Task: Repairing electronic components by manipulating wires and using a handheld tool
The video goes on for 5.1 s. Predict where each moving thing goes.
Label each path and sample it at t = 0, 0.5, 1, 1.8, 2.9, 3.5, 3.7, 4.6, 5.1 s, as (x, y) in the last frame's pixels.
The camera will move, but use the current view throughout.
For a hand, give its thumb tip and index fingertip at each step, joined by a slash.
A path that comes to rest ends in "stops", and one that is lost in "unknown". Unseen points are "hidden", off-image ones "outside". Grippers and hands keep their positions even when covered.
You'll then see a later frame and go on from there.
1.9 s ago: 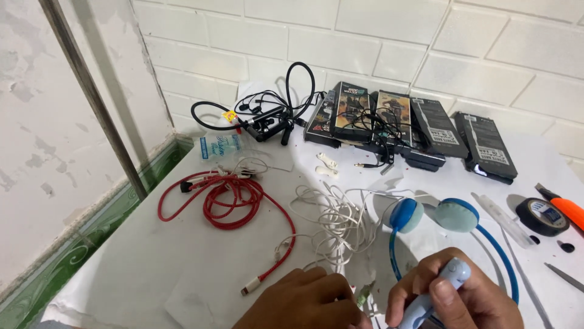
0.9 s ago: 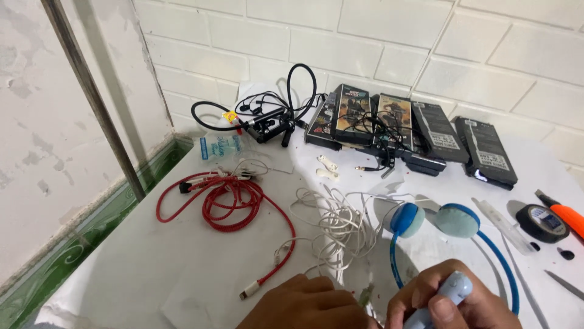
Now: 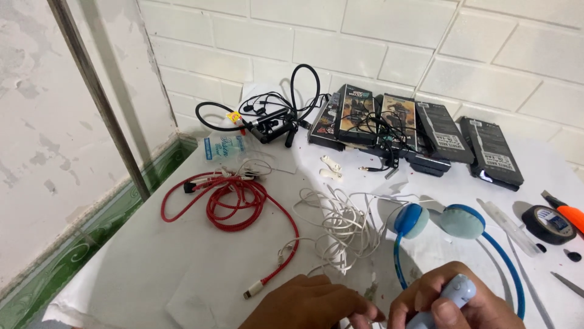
light blue handheld soldering tool: (439, 307) (439, 309) (441, 313) (439, 319) stops
left hand: outside/(371, 313) outside/(373, 313) outside/(377, 317) outside/(372, 321) outside/(374, 324) outside/(374, 325) outside/(374, 320) outside outside/(380, 323)
right hand: (437, 304)/(430, 299) (436, 302)/(425, 304) (444, 299)/(431, 304) (434, 309)/(422, 315) (433, 306)/(423, 314) (429, 306)/(424, 316) (429, 305)/(423, 317) (435, 306)/(420, 312) (437, 304)/(425, 311)

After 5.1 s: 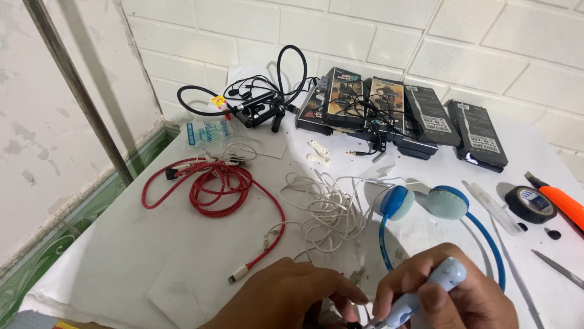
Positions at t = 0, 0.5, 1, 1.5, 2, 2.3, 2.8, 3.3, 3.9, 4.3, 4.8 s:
left hand: outside/(363, 301) (341, 327)/(361, 300) (353, 328)/(356, 312) (341, 324)/(355, 298) outside/(360, 303) outside/(363, 301) outside/(363, 302) outside/(364, 296) outside/(365, 300) outside/(365, 307) outside/(365, 292)
right hand: (417, 280)/(406, 288) (411, 282)/(403, 291) (404, 287)/(396, 292) (407, 287)/(401, 292) (411, 291)/(402, 294) (412, 297)/(397, 293) (413, 294)/(399, 294) (411, 296)/(398, 295) (410, 296)/(396, 296) (409, 298)/(398, 295) (410, 296)/(394, 293)

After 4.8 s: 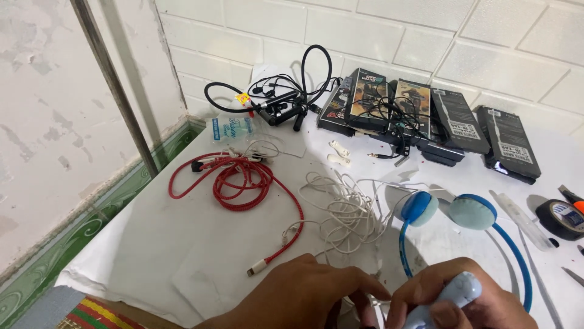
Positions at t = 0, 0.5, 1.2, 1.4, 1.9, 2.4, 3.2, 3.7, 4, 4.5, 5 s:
right hand: (433, 304)/(414, 299) (434, 303)/(417, 298) (448, 304)/(434, 295) (445, 296)/(432, 291) (440, 293)/(429, 284) (409, 299)/(417, 293) (413, 296)/(419, 293) (426, 305)/(423, 291) (422, 305)/(413, 298) (433, 305)/(419, 302) (429, 301)/(424, 302)

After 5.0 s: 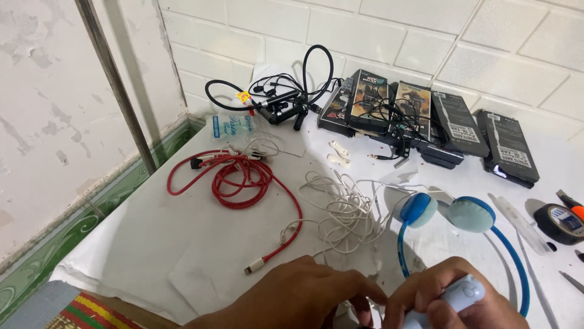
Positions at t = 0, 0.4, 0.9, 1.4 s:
light blue handheld soldering tool: (438, 308) (449, 309) (456, 311) (473, 250)
right hand: (428, 300)/(422, 302) (431, 296)/(425, 301) (445, 301)/(431, 309) (439, 242)/(440, 243)

